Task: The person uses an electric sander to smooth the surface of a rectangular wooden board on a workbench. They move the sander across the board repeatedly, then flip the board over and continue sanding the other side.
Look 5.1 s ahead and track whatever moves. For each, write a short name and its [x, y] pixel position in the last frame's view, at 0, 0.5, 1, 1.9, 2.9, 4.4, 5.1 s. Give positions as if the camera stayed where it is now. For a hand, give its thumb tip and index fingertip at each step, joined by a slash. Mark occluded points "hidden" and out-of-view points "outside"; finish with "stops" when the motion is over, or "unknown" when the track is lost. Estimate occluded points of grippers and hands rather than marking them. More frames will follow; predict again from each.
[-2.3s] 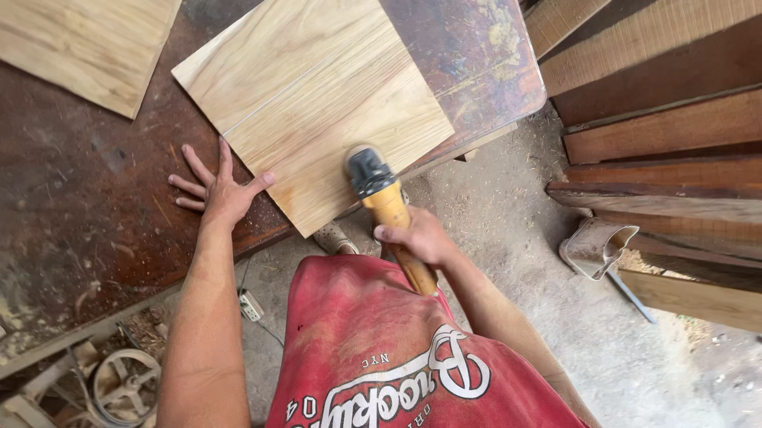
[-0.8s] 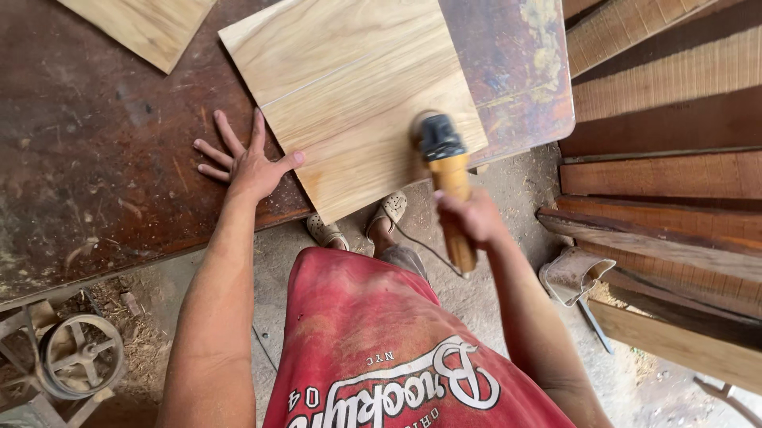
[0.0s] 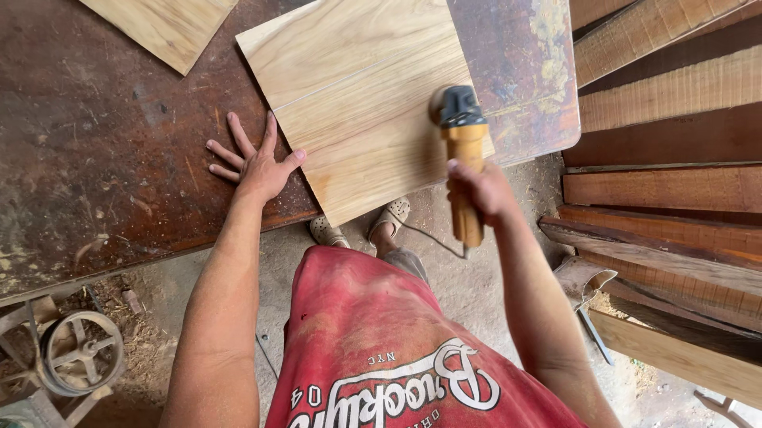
yellow and black electric sander: [464, 152] [440, 164] [451, 143] [437, 224] [361, 217] [423, 211] [391, 229]
left hand: [306, 156]/[271, 115] [317, 156]/[266, 107] [313, 153]/[258, 105] [297, 149]/[270, 114] [294, 145]/[280, 117] [298, 148]/[274, 118] [298, 146]/[274, 116]
right hand: [452, 163]/[454, 172] [427, 182]/[431, 187] [445, 151]/[444, 158] [424, 249]/[430, 245] [354, 238]/[364, 233] [410, 224]/[414, 230] [381, 250]/[389, 249]

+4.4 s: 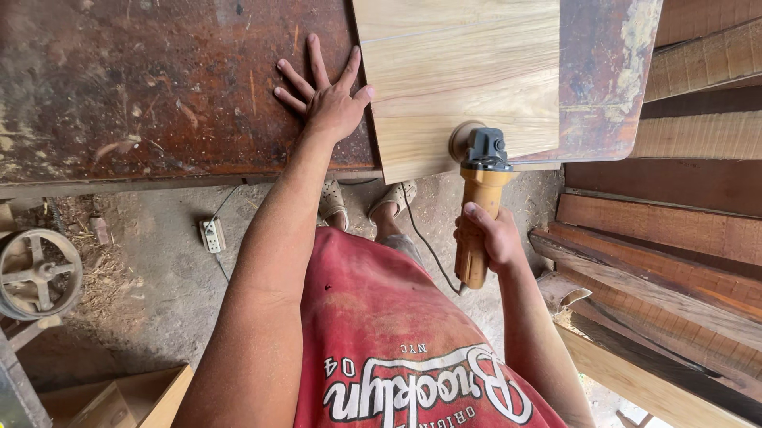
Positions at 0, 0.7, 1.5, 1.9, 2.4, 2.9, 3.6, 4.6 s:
yellow and black electric sander: [482, 195] [446, 204] [470, 209] [431, 220] [539, 194] [523, 204] [551, 192] [519, 203]
left hand: [373, 91]/[356, 50] [374, 89]/[357, 47] [374, 88]/[358, 45] [376, 86]/[359, 44] [376, 83]/[357, 40] [377, 75]/[348, 13] [421, 177]/[406, 122] [381, 180]/[377, 180]
right hand: [468, 204]/[464, 211] [431, 222]/[433, 224] [455, 225]/[456, 226] [422, 241]/[424, 232] [525, 203]/[521, 208] [518, 219]/[514, 214] [539, 209]/[536, 212] [513, 222]/[509, 222]

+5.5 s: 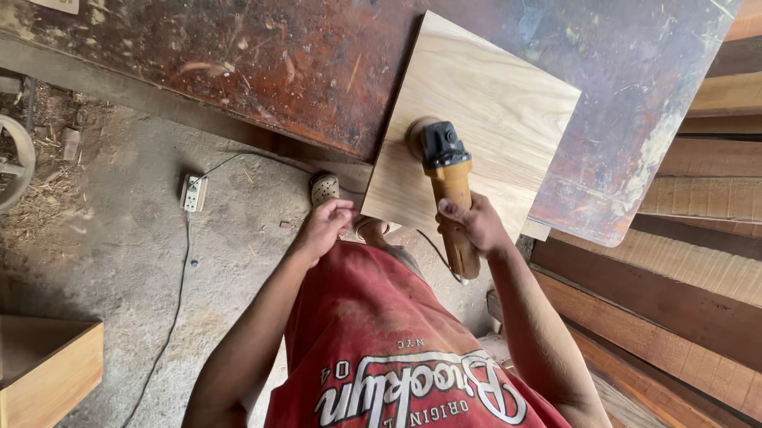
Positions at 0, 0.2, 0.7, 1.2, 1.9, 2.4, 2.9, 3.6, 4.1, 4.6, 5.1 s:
yellow and black electric sander: [450, 188] [436, 193] [500, 218] [513, 262] [498, 255] [489, 242] [431, 207] [509, 233] [509, 209] [466, 168] [528, 199]
light rectangular wooden board: [468, 140] [468, 140] [475, 157] [464, 161] [459, 155] [464, 147] stops
left hand: [349, 211]/[355, 206] [346, 201]/[347, 203] [421, 226]/[430, 175] [430, 171]/[423, 120] [404, 229]/[393, 183] [363, 200]/[328, 125] [353, 197]/[340, 111] [356, 199]/[400, 131] stops
right hand: [438, 203]/[441, 203] [428, 211]/[430, 210] [491, 226]/[480, 229] [503, 266]/[497, 264] [490, 269]/[488, 269] [476, 259]/[474, 257] [413, 216]/[417, 216] [499, 230]/[491, 233] [497, 206]/[487, 213] [452, 175]/[450, 179] [515, 195]/[506, 202]

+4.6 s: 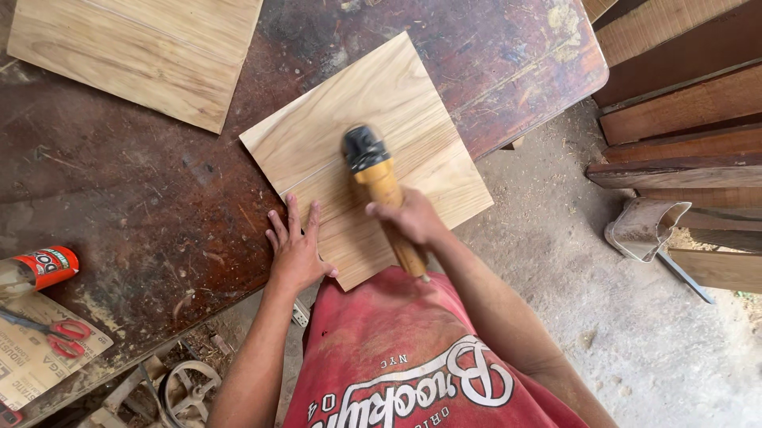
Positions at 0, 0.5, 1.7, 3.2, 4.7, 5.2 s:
yellow and black electric sander: [380, 189] [450, 160] [424, 178] [427, 120] [532, 183] [614, 251]
light rectangular wooden board: [369, 164] [369, 164] [369, 164] [369, 164] [366, 166] [382, 80]
left hand: [337, 274]/[314, 199] [337, 275]/[316, 201] [329, 253]/[277, 222] [328, 258]/[302, 222] [374, 260]/[383, 227] [288, 171]/[258, 173]
right hand: [371, 210]/[380, 203] [434, 171]/[438, 177] [413, 191]/[417, 195] [415, 133]/[423, 138] [525, 200]/[512, 185] [611, 260]/[587, 244]

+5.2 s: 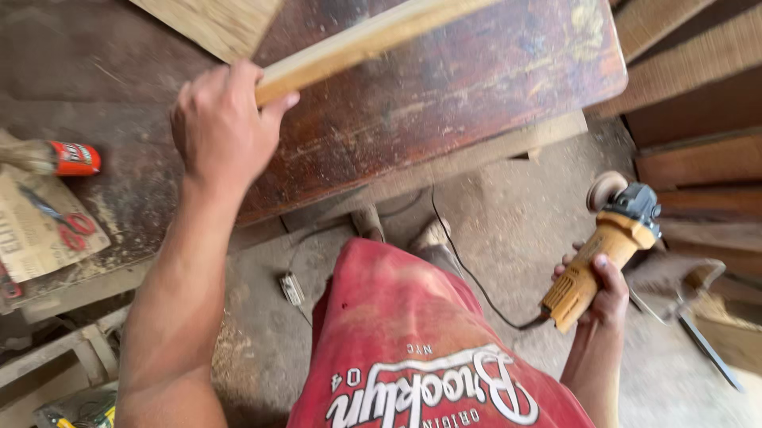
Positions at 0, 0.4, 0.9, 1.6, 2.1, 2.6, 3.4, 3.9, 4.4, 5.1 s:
yellow and black electric sander: [605, 250] [590, 258] [522, 259] [430, 237] [421, 218] [504, 192] [530, 175] [501, 176] [473, 177] [446, 198]
light rectangular wooden board: [387, 33] [351, 50] [384, 92] [401, 75] stops
left hand: [286, 97]/[258, 92] [251, 29]/[223, 21] [331, 44]/[317, 12] [360, 147]/[344, 104] [358, 146]/[333, 91] [358, 149]/[328, 94] [403, 116]/[394, 60] unknown
right hand: [599, 257]/[579, 243] [581, 270]/[569, 254] [508, 279]/[504, 259] [417, 259]/[425, 251] [407, 237]/[418, 232] [489, 205]/[494, 208] [517, 179]/[515, 187] [472, 188]/[470, 192] [461, 192]/[456, 197] [429, 213]/[436, 212]

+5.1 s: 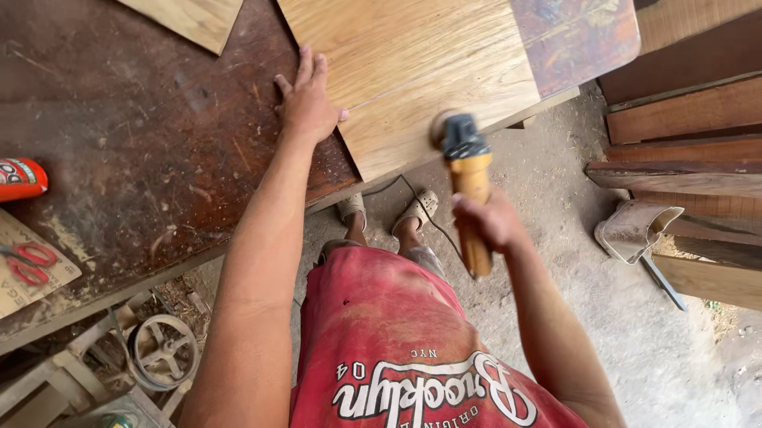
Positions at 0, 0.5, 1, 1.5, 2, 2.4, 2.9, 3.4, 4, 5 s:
yellow and black electric sander: [469, 183] [445, 197] [538, 142] [478, 122] [507, 106] [536, 90] [539, 111] [410, 172] [417, 140] [454, 109]
left hand: [348, 115]/[316, 51] [348, 122]/[316, 57] [349, 130]/[324, 53] [354, 122]/[322, 54] [356, 119]/[324, 49] [358, 121]/[326, 50] [354, 119]/[323, 53] [321, 94]/[335, 58] [322, 91]/[334, 58] [357, 108]/[316, 46]
right hand: [454, 201]/[458, 197] [432, 215]/[440, 211] [517, 153]/[518, 157] [465, 139]/[469, 142] [494, 120]/[495, 124] [515, 100]/[515, 112] [520, 121]/[520, 129] [401, 192]/[410, 187] [404, 158]/[415, 159] [439, 122]/[447, 127]

